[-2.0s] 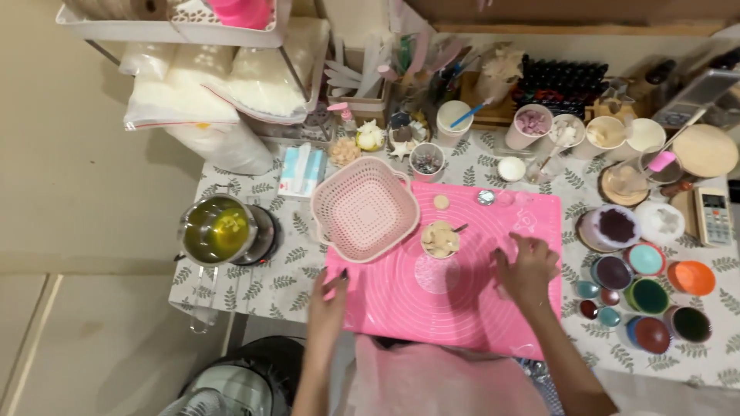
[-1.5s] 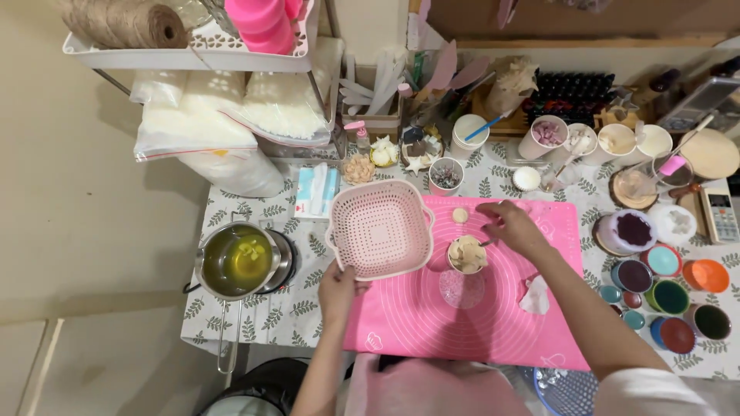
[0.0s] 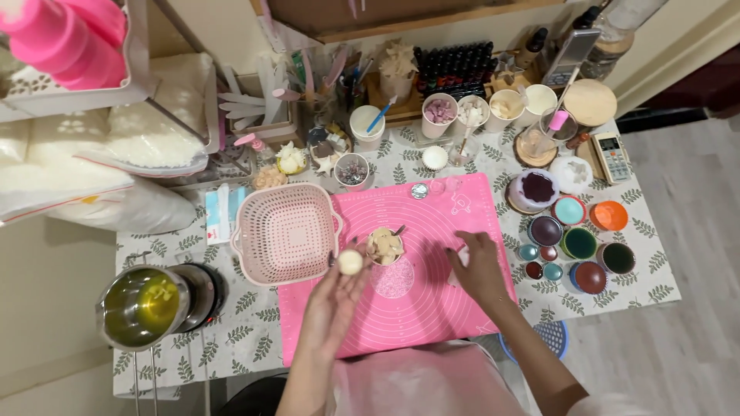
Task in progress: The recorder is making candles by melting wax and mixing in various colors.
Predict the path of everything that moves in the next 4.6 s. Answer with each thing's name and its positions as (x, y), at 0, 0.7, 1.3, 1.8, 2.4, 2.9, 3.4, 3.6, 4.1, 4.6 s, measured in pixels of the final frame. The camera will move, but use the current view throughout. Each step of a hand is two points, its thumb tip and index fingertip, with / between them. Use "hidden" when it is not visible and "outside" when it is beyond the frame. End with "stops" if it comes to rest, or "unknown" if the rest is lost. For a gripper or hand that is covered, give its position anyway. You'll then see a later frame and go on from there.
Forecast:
small clear tealight cup: (350, 262) hidden hidden (328, 288) (345, 261) (339, 271) (344, 271) (345, 273) (348, 269) (355, 261)
gold spoon with white handle: (466, 136) (466, 136) (466, 136) (440, 181) (389, 270) (346, 288) (343, 298) (347, 298) (360, 296) (378, 279)
left hand: (337, 261)/(356, 246) (370, 271)/(364, 254) (340, 266)/(351, 258) (304, 270)/(337, 265) (317, 254)/(346, 242) (297, 266)/(331, 270) (307, 268)/(337, 274) (314, 270)/(340, 277) (322, 264)/(350, 275) (335, 248)/(362, 263)
right hand: (448, 253)/(455, 232) (408, 229)/(403, 225) (464, 171)/(472, 161) (471, 117)/(487, 113) (427, 276)/(427, 263) (374, 300)/(376, 287) (364, 311)/(371, 307) (364, 311)/(372, 314) (378, 311)/(381, 318) (394, 291)/(397, 296)

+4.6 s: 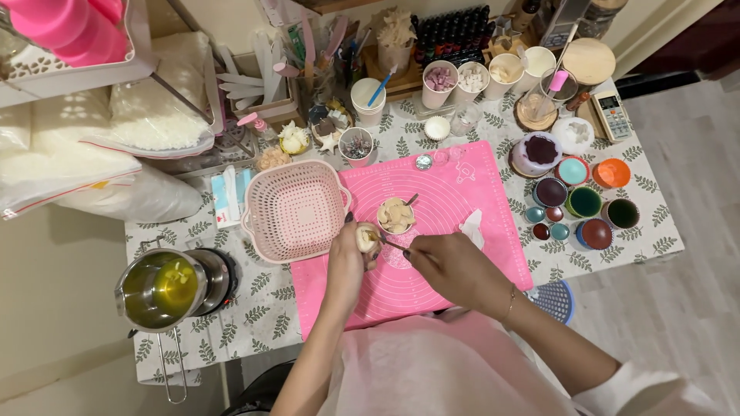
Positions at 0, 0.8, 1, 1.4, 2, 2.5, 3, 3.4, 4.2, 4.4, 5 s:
small clear tealight cup: (367, 238) (366, 226) (370, 227) (370, 233) (382, 222) (385, 221) (378, 213) (372, 221) (383, 212) (386, 210) (385, 206)
gold spoon with white handle: (398, 246) (399, 235) (404, 232) (406, 230) (417, 223) (424, 225) (418, 224) (418, 216) (405, 204) (405, 201) (421, 200)
left hand: (350, 223)/(377, 235) (348, 209)/(375, 228) (355, 207)/(375, 234) (364, 205)/(374, 239) (373, 202)/(388, 224) (381, 198)/(394, 227) (368, 197)/(379, 213) (362, 206)/(384, 221) (378, 198)/(381, 213) (377, 193)/(383, 213) (371, 193)/(389, 211)
right hand: (414, 257)/(417, 262) (415, 244)/(418, 257) (421, 240)/(422, 251) (421, 239)/(424, 247) (430, 232)/(429, 241) (430, 233)/(431, 237) (427, 236)/(431, 236) (430, 231)/(430, 224) (422, 223)/(421, 219) (424, 209)/(428, 214) (424, 208)/(418, 209)

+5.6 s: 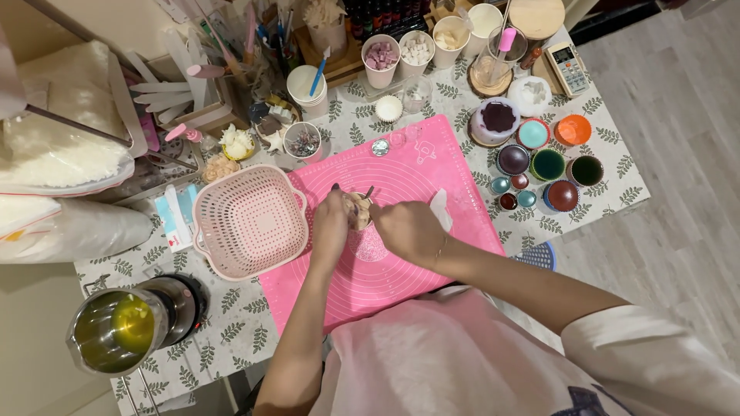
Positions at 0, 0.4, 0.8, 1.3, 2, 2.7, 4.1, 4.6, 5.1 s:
small clear tealight cup: (349, 207) (349, 205) (347, 207) (338, 209) (326, 213) (336, 208) (104, 343) (104, 339) (103, 333)
gold spoon with white handle: (367, 205) (378, 205) (370, 204) (366, 206) (360, 208) (366, 200) (111, 315) (96, 323) (109, 322)
left hand: (333, 189)/(354, 204) (335, 190)/(357, 200) (336, 193)/(347, 198) (331, 196)/(333, 200) (305, 202)/(333, 207) (326, 185)/(341, 211) (73, 333)/(111, 339) (79, 328)/(112, 343) (68, 332)/(107, 334)
right hand: (384, 222)/(384, 218) (387, 211)/(380, 212) (386, 213)/(386, 214) (389, 220)/(385, 211) (379, 219)/(373, 212) (379, 206)/(368, 203) (117, 312)/(112, 313) (110, 315)/(108, 314) (123, 322)/(124, 316)

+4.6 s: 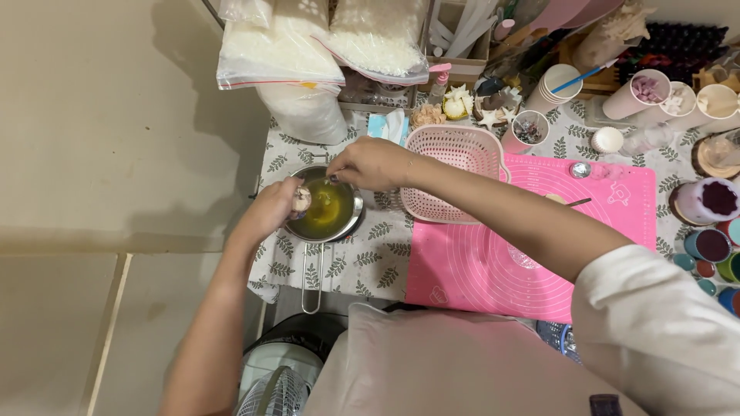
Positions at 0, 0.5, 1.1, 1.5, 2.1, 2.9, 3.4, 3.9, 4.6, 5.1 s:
small clear tealight cup: (301, 199) (305, 194) (306, 194) (296, 194) (289, 196) (275, 198) (265, 200) (297, 189) (282, 199) (268, 207)
gold spoon with white handle: (324, 181) (329, 186) (335, 192) (326, 195) (319, 195) (310, 217) (333, 177) (312, 184) (351, 202) (355, 225)
left hand: (294, 178)/(300, 206) (293, 177)/(301, 196) (292, 178)/(308, 196) (279, 181)/(305, 193) (272, 181)/(288, 195) (246, 170)/(252, 184) (241, 182)/(269, 205) (280, 174)/(299, 187) (275, 179)/(270, 176) (240, 192)/(264, 196)
right hand: (341, 181)/(331, 180) (347, 192)/(345, 189) (345, 196)/(345, 202) (337, 201)/(332, 206) (333, 198)/(327, 203) (329, 215)/(328, 212) (351, 183)/(350, 178) (339, 200)/(328, 183) (368, 224)/(360, 211) (375, 244)/(367, 233)

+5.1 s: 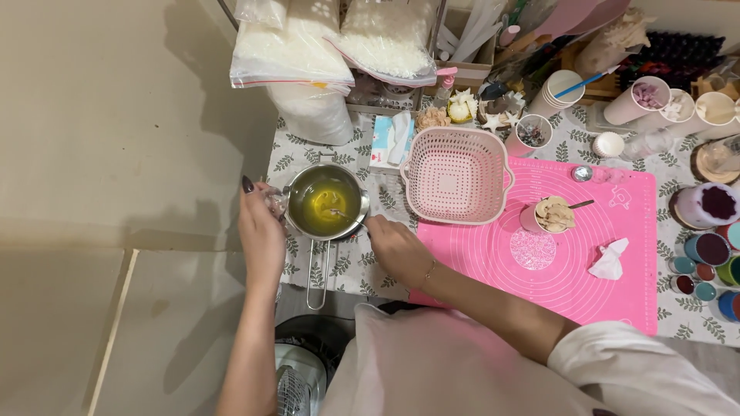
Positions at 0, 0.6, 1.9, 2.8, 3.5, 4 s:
small clear tealight cup: (275, 202) (270, 215) (408, 244) (643, 196) (633, 177) (633, 177)
gold spoon with white handle: (360, 221) (363, 211) (514, 218) outside outside (733, 267)
crumpled white tissue: (608, 260) (608, 260) (608, 260) (608, 260) (621, 268) (631, 274)
left hand: (248, 186)/(271, 192) (241, 200)/(269, 201) (417, 262)/(415, 226) (661, 209)/(666, 186) (680, 234)/(679, 207) (614, 266)/(618, 258)
right hand: (379, 240)/(371, 229) (379, 233)/(374, 219) (534, 248)/(524, 240) outside outside outside

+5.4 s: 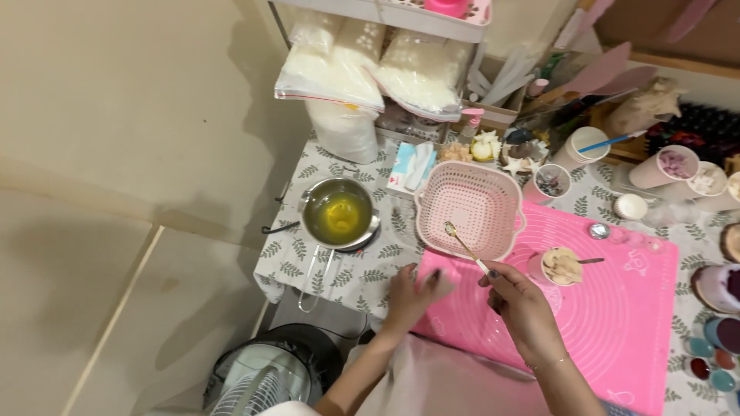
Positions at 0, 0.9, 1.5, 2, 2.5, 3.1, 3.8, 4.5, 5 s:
gold spoon with white handle: (472, 254) (364, 206) (363, 208) (359, 214) (359, 210) (359, 212) (365, 207) (356, 206) (346, 212)
left hand: (427, 278)/(411, 268) (333, 285)/(302, 267) (336, 282)/(320, 271) (336, 281)/(328, 274) (334, 282)/(326, 274) (336, 280)/(330, 272) stops
right hand: (495, 279)/(482, 267) (366, 209)/(370, 204) (368, 208)/(369, 204) (363, 212)/(363, 209) (363, 210)/(363, 207) (365, 210)/(368, 202) (367, 208)/(370, 201) (361, 205)/(363, 198) (353, 213)/(354, 204)

